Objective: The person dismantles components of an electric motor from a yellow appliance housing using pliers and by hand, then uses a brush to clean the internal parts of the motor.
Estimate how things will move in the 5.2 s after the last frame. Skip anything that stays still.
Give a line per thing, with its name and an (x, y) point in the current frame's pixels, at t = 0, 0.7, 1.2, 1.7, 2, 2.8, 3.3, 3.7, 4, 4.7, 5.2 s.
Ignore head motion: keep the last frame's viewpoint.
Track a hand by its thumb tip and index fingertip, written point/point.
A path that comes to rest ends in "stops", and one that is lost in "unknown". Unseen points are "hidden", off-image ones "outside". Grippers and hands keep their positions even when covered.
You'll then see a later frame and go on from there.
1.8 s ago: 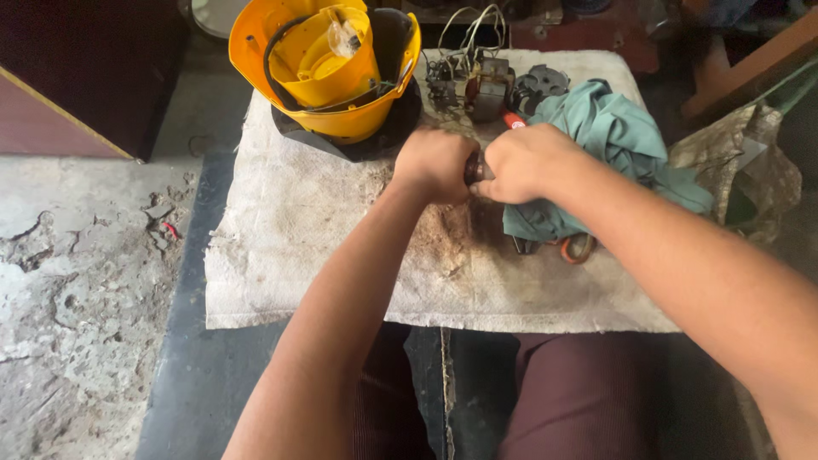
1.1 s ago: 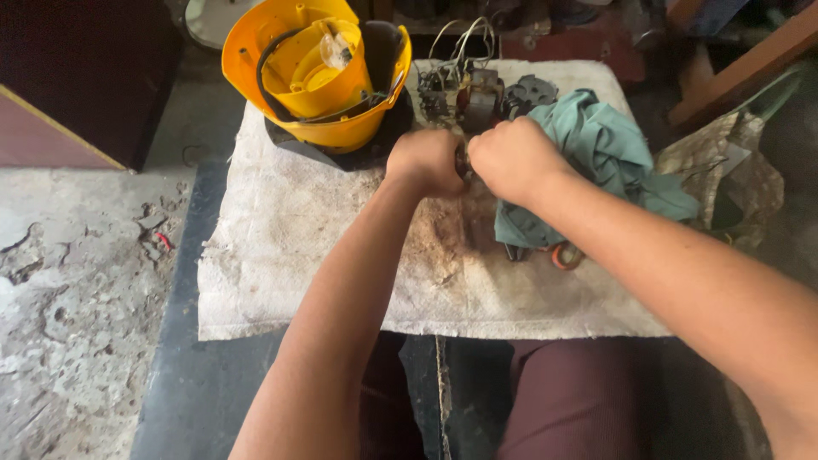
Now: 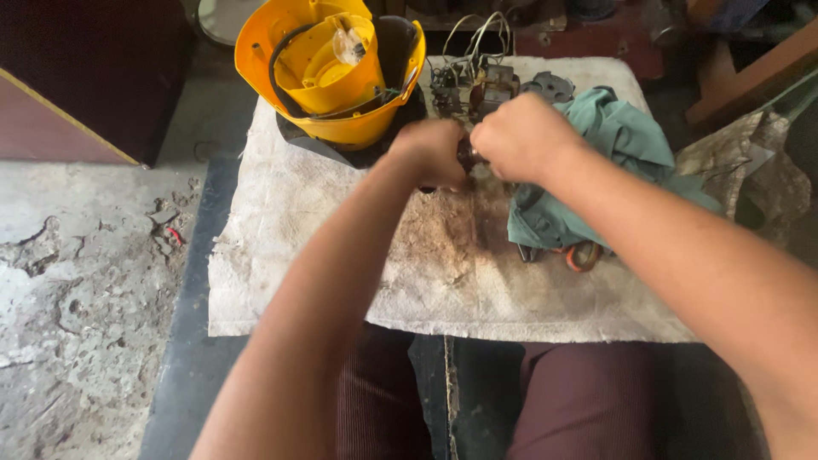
motor rotor with shaft and black fan: (464, 152) (474, 171) (464, 156) (470, 166) (462, 156) (472, 156) (466, 151) (467, 152) (476, 159) (477, 160) (473, 152)
dark brown sandpaper piece: hidden hidden hidden hidden (526, 134) (500, 162) (514, 166) (517, 152) (501, 166) (507, 167) (511, 157)
left hand: (454, 187)/(454, 160) (464, 192)/(461, 167) (453, 183)/(452, 168) (464, 195)/(455, 163) (452, 181)/(450, 161) (457, 178)/(448, 163) (455, 178)/(451, 156) (453, 179)/(450, 157) (459, 180)/(450, 164) (471, 182)/(453, 166) (472, 180)/(451, 160)
right hand: (502, 157)/(505, 153) (492, 196)/(510, 177) (492, 158)/(500, 159) (488, 190)/(505, 178) (503, 153)/(524, 139) (483, 163)/(486, 139) (487, 176)/(498, 153) (503, 163)/(508, 129) (491, 168)/(486, 143) (484, 170)/(492, 150) (505, 165)/(500, 136)

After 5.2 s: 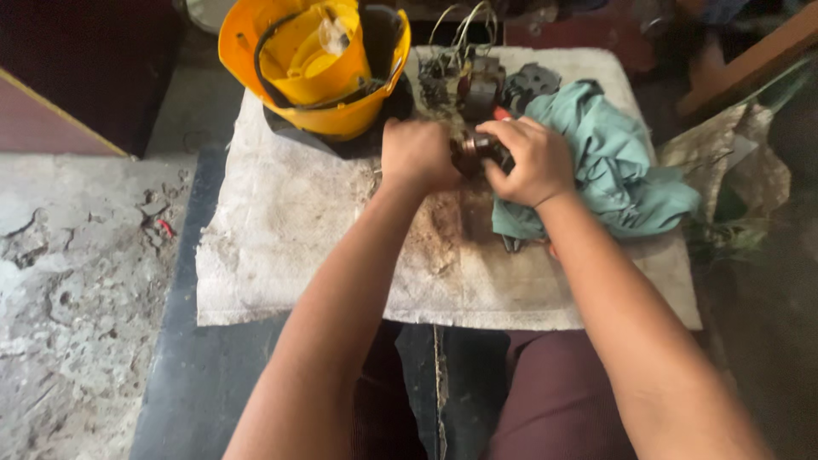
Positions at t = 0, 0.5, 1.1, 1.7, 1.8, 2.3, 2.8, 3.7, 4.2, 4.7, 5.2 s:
motor rotor with shaft and black fan: (460, 148) (469, 150) (473, 154) (471, 143) (469, 143) (467, 147) (471, 159) (456, 159) (579, 23) (602, 79) (597, 88)
dark brown sandpaper piece: (497, 153) (498, 162) (507, 160) (517, 137) (520, 136) (515, 99) (527, 140) (492, 132) (466, 127) stops
left hand: (460, 176)/(439, 156) (458, 177)/(458, 125) (439, 184)/(411, 145) (438, 178)/(415, 145) (436, 178)/(416, 141) (436, 182)/(414, 150) (437, 189)/(414, 161) (439, 197)/(422, 142) (440, 195)/(413, 135) (430, 187)/(412, 161) (431, 186)/(410, 163)
right hand: (491, 160)/(485, 132) (482, 170)/(478, 146) (481, 172)/(483, 147) (491, 144)/(489, 136) (495, 142)/(491, 140) (523, 120)/(514, 112) (503, 146)/(500, 136) (451, 181)/(448, 142) (589, 30)/(571, 33) (588, 94)/(605, 78) (589, 101)/(616, 74)

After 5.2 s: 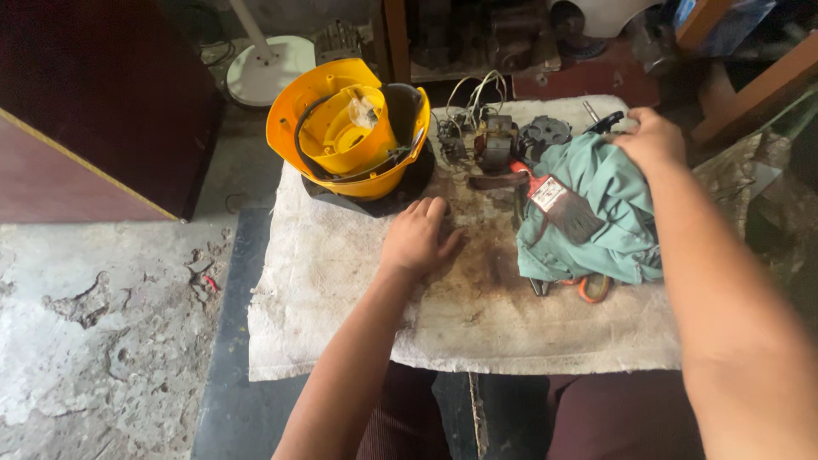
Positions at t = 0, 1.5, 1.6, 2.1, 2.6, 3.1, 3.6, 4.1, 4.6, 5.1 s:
motor rotor with shaft and black fan: (613, 133) (607, 163) stops
motor stator with white wires: (496, 142) (480, 166) (478, 180) (482, 198) (474, 193) stops
paintbrush with red-orange handle: (547, 193) (547, 193) (547, 193) (547, 182) (547, 173) (568, 149) (490, 160) (483, 191) (484, 180) (478, 203)
left hand: (461, 232)/(441, 212) (458, 230)/(440, 211) (458, 229)/(439, 213) (455, 230)/(441, 202) (461, 236)/(453, 194) (459, 229)/(454, 204) (463, 225)/(452, 200) (475, 223)/(457, 199) (476, 221)/(459, 192) (472, 219)/(458, 201)
right hand: (608, 140)/(631, 114) (462, 185)/(484, 139) (458, 197)/(481, 153) (488, 232)/(495, 167) (565, 176)/(549, 165) (547, 170)/(557, 149) (481, 168)/(489, 157) (478, 177)/(484, 174) (480, 178)/(484, 174) (479, 190)/(478, 188)

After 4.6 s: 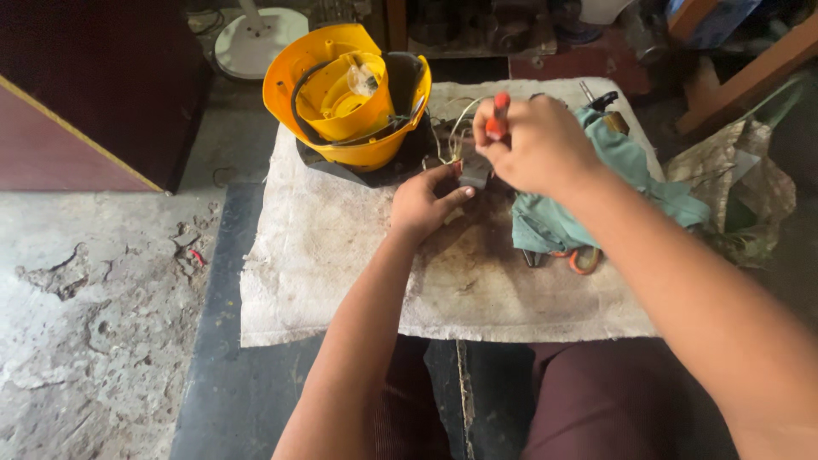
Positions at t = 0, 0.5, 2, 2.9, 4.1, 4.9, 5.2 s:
paintbrush with red-orange handle: (496, 128) (494, 142) (569, 133) (565, 157) (555, 152) stops
left hand: (471, 193)/(455, 165) (468, 191)/(454, 174) (466, 193)/(453, 170) (471, 193)/(458, 169) (472, 192)/(457, 162) (477, 197)/(484, 129) (479, 198)/(486, 130)
right hand: (480, 145)/(484, 141) (480, 155)/(480, 152) (573, 118)/(592, 111) (561, 149)/(583, 141) (542, 145)/(558, 143) (545, 146)/(560, 142) (540, 147)/(553, 144)

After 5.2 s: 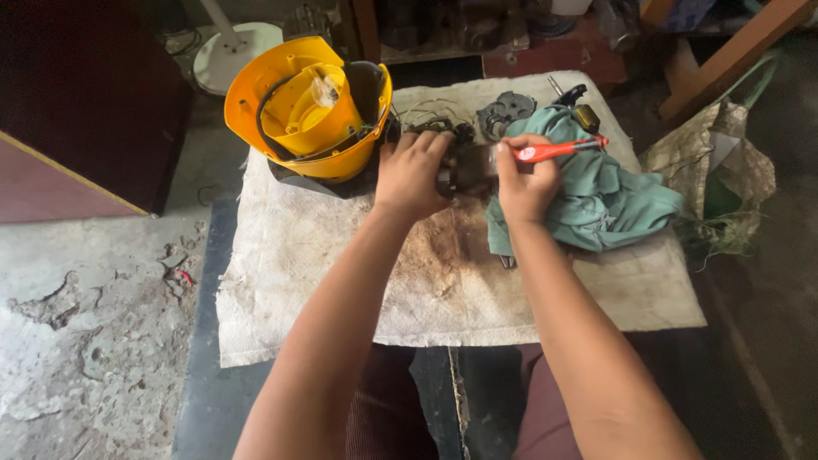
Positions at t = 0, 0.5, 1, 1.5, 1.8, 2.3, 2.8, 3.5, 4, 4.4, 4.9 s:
motor stator with white wires: (450, 170) (485, 153) (455, 169) (441, 164) (444, 160) (446, 166) (445, 170) (444, 169) (442, 169) (446, 167) (442, 173)
paintbrush with red-orange handle: (516, 155) (539, 152) (532, 145) (534, 143) (530, 145) (531, 160) (510, 161) (516, 162) (513, 179) (510, 167) (566, 137)
left hand: (446, 205)/(447, 136) (488, 172)/(468, 73) (459, 205)/(446, 102) (428, 214)/(439, 165) (448, 201)/(439, 149) (437, 207)/(436, 151) (436, 207)/(436, 150) (435, 210)/(437, 145) (435, 210)/(435, 151) stops
right hand: (503, 149)/(516, 144) (529, 149)/(543, 136) (531, 147)/(539, 136) (546, 143)/(551, 133) (541, 143)/(548, 134) (526, 157)/(546, 150) (508, 160)/(523, 154) (502, 160)/(515, 159) (512, 171)/(523, 164) (508, 162)/(527, 155) (570, 128)/(562, 124)

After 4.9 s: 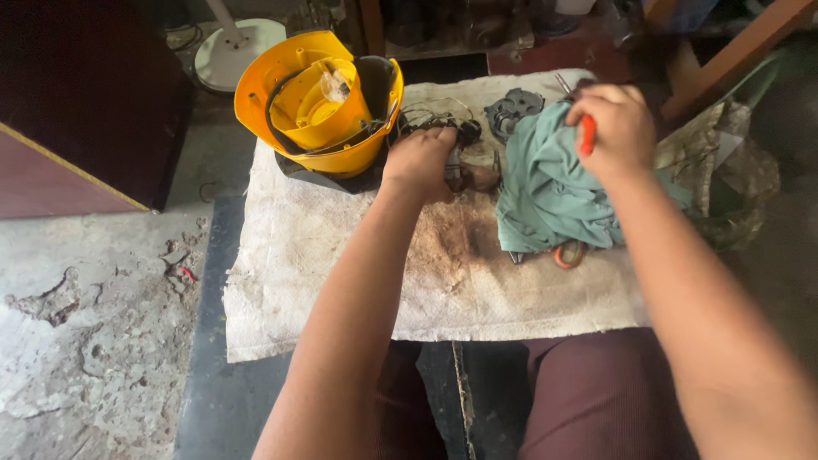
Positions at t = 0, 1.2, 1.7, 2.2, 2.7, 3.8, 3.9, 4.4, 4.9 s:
motor stator with white wires: (454, 167) (462, 171) (459, 149) (464, 172) (470, 168) (450, 165) stops
paintbrush with red-orange handle: (587, 132) (629, 149) stops
dark brown sandpaper piece: (481, 178) (480, 172) (502, 150) (483, 162) (488, 165) (465, 189) (460, 185) stops
left hand: (445, 201)/(448, 146) (458, 202)/(446, 145) (467, 179)/(444, 117) (468, 211)/(457, 139) (455, 198)/(472, 144) (445, 180)/(445, 140) stops
right hand: (583, 124)/(576, 120) (473, 182)/(481, 160) (507, 162)/(519, 157) (492, 170)/(490, 164) (469, 183)/(472, 167) (459, 194)/(460, 185) (458, 195)/(460, 191) (474, 195)/(473, 193) (463, 200)/(467, 197)

